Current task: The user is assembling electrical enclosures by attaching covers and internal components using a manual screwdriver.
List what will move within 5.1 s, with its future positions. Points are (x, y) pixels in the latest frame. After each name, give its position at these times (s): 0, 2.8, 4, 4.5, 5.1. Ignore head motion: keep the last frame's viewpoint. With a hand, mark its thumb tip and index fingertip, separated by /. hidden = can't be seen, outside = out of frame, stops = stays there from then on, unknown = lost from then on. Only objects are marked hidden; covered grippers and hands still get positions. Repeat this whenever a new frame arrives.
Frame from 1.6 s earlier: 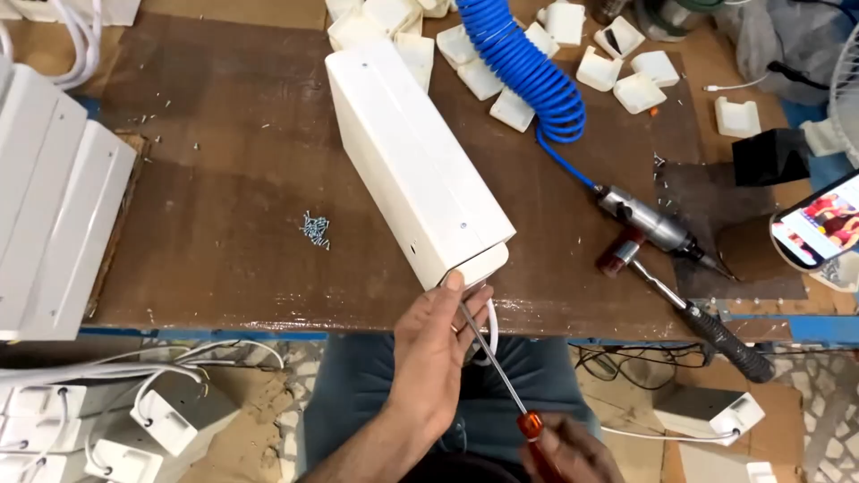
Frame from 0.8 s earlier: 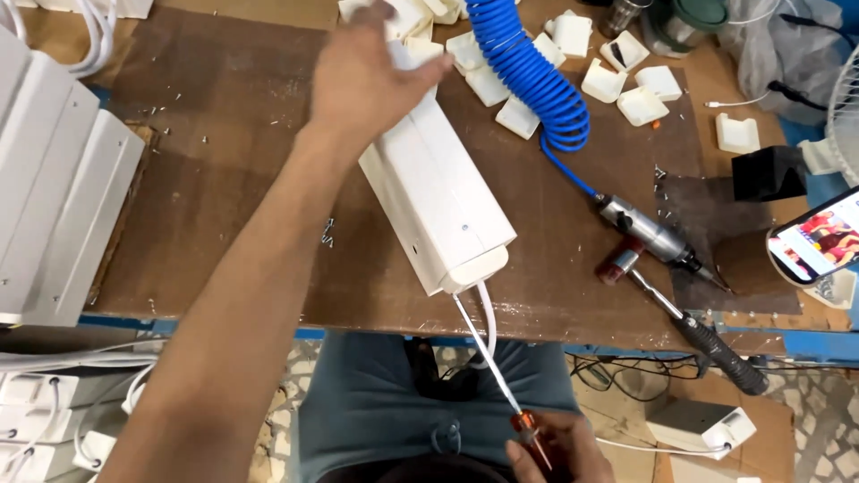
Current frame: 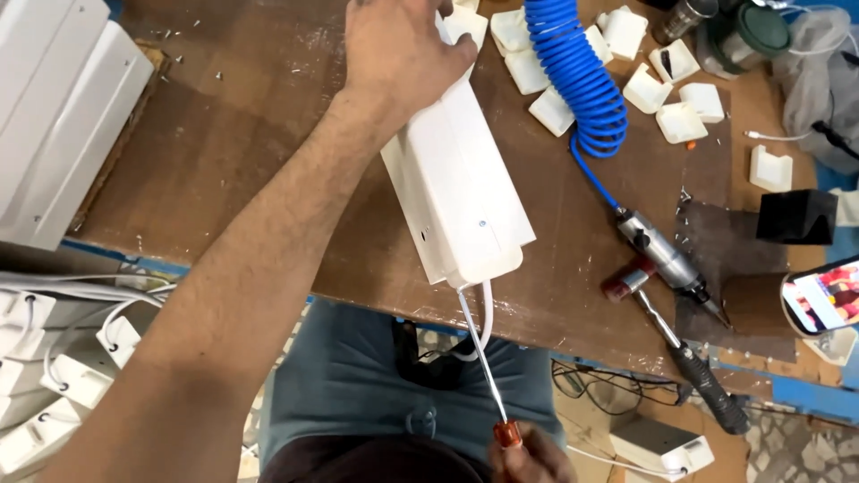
red-handled screwdriver: (495, 398) (497, 391) (550, 395) (560, 392) (574, 382)
left hand: (468, 45)/(442, 17) (466, 26)/(437, 19) (461, 46)/(424, 42) (461, 46)/(424, 40) (464, 43)/(427, 32)
right hand: (523, 437)/(516, 430) (527, 429)/(491, 448) (566, 445)/(570, 431) (596, 425)/(565, 426) (580, 434)/(584, 417)

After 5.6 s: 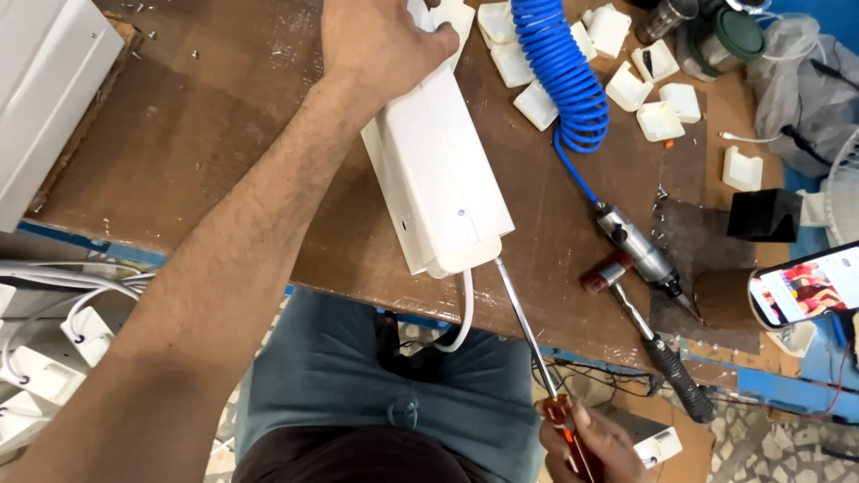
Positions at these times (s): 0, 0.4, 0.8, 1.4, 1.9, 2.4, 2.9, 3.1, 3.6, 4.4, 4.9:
right hand: (577, 419)/(554, 406) (566, 414)/(567, 405) (568, 415)/(579, 396) (571, 411)/(542, 422) (566, 416)/(530, 415) (552, 416)/(545, 403) (551, 418)/(561, 399) (573, 410)/(543, 403) (569, 412)/(530, 412) (565, 427)/(525, 421) (557, 429)/(564, 399)

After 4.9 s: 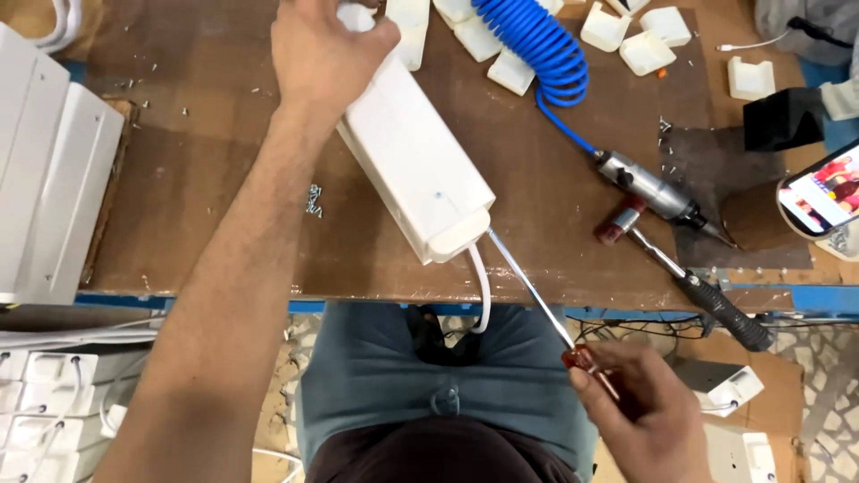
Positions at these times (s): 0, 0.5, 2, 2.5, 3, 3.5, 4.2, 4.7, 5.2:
red-handled screwdriver: (561, 331) (552, 338) (496, 362) (494, 359) (555, 282) (529, 237) (529, 237) (529, 237) hidden
white metal enclosure with cable: (409, 141) (407, 146) (404, 146) (400, 138) (405, 135) (400, 143) (398, 141) (393, 167) (251, 434)
left hand: (389, 28)/(363, 9) (379, 30)/(363, 10) (379, 27)/(344, 13) (372, 26)/(341, 16) (358, 22)/outside (356, 25)/(329, 4) (355, 27)/outside (302, 58)/(295, 45) (59, 470)/(98, 425)
right hand: (572, 382)/(576, 353) (561, 381)/(582, 348) (500, 400)/(505, 388) (514, 371)/(486, 386) (550, 330)/(561, 318) (451, 232)/(440, 253) (450, 256)/(459, 256) (425, 293)/(442, 257) (244, 470)/(257, 441)

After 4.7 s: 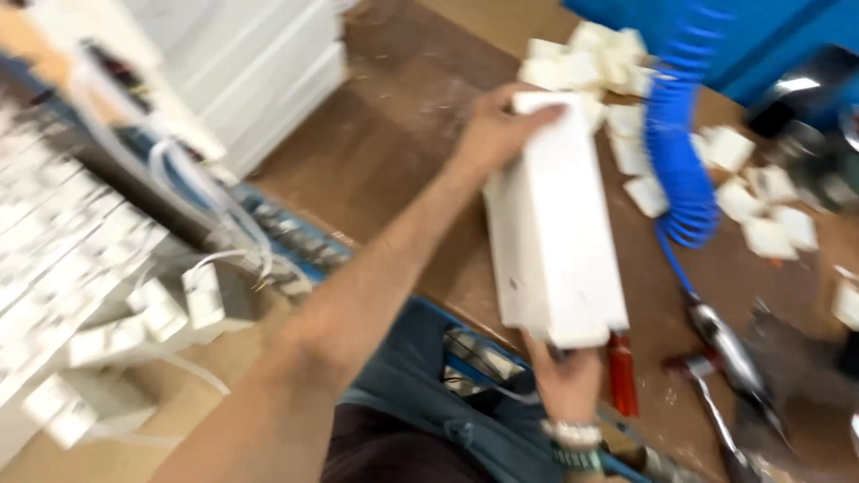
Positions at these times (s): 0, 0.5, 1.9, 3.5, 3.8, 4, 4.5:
white metal enclosure with cable: (556, 221) (355, 356) outside (25, 440) (25, 440) (25, 440) hidden
left hand: (561, 111)/(553, 100) (210, 293)/(237, 279) outside outside outside outside outside
right hand: (529, 334)/(554, 314) (356, 377)/(361, 364) (428, 319)/(433, 311) unknown

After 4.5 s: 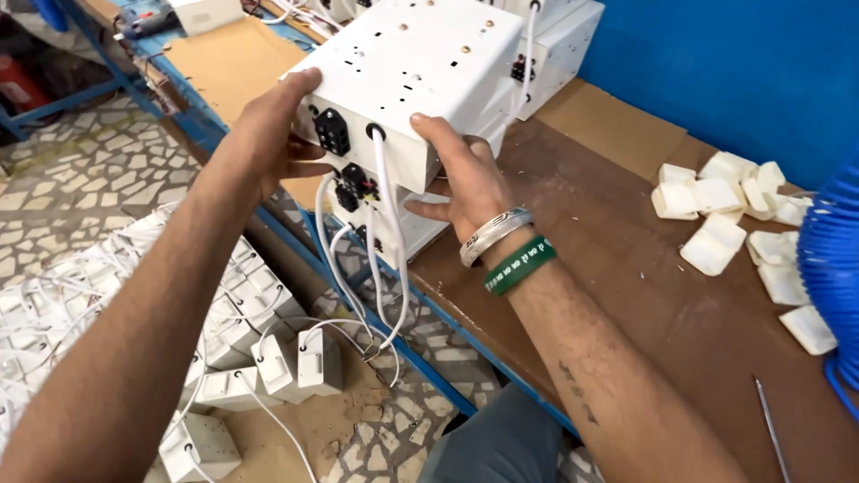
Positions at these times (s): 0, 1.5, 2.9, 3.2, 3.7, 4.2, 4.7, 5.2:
white metal enclosure with cable: (405, 87) (680, 345) (678, 368) (689, 376) (695, 368) (704, 367) stops
small white square plastic cover: hidden (664, 208) (664, 208) (664, 208) (661, 209) (577, 457) (583, 449) (590, 431)
left hand: (311, 73)/(325, 107) (602, 395)/(610, 360) (665, 321)/(672, 310) (652, 214)/(644, 195) (632, 199)/(633, 185) (541, 444)/(580, 432) (540, 312)/(535, 308) (586, 387)/(588, 377)
right hand: (421, 118)/(431, 131) (738, 439)/(800, 403) outside/(686, 480) outside outside/(716, 481) (588, 460)/(553, 445) (595, 456)/(569, 437) (595, 442)/(575, 422)

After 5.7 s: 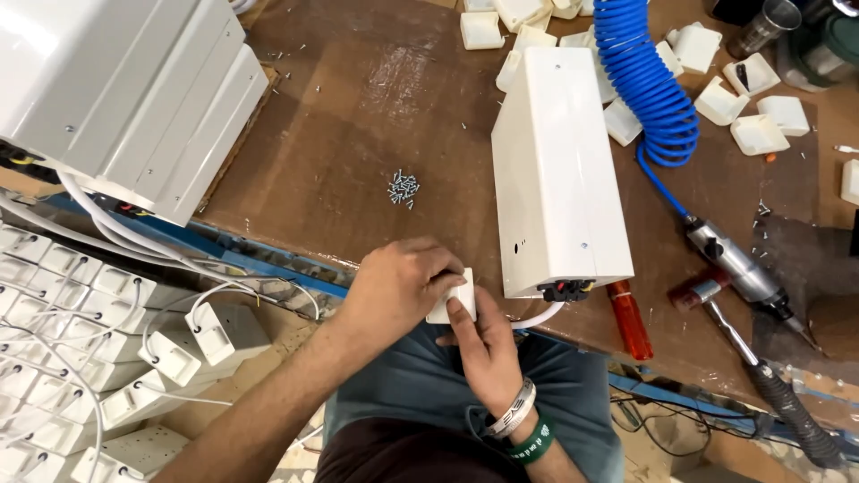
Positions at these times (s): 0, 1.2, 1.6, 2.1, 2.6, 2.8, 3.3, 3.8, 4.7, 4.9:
small white square plastic cover: (452, 297) (461, 313) (467, 309) (465, 298) (462, 289) (455, 289) (454, 292) (451, 287) stops
small silver screw: (463, 275) (474, 293) (482, 288) (483, 279) (482, 268) (475, 267) (472, 270) (470, 265) stops
left hand: (458, 279)/(453, 273) (396, 214)/(384, 211) (401, 214)/(391, 211) (405, 252)/(413, 237) (429, 291)/(436, 288) (405, 275)/(406, 264) (388, 255)/(389, 249) (363, 271)/(376, 262) (426, 306)/(417, 291) (426, 303)/(416, 291)
right hand: (455, 304)/(444, 292) (470, 320)/(457, 309) (479, 316)/(463, 306) (480, 304)/(464, 292) (483, 292)/(461, 282) (475, 290)/(453, 282) (472, 292)/(452, 284) (468, 289)/(450, 280) stops

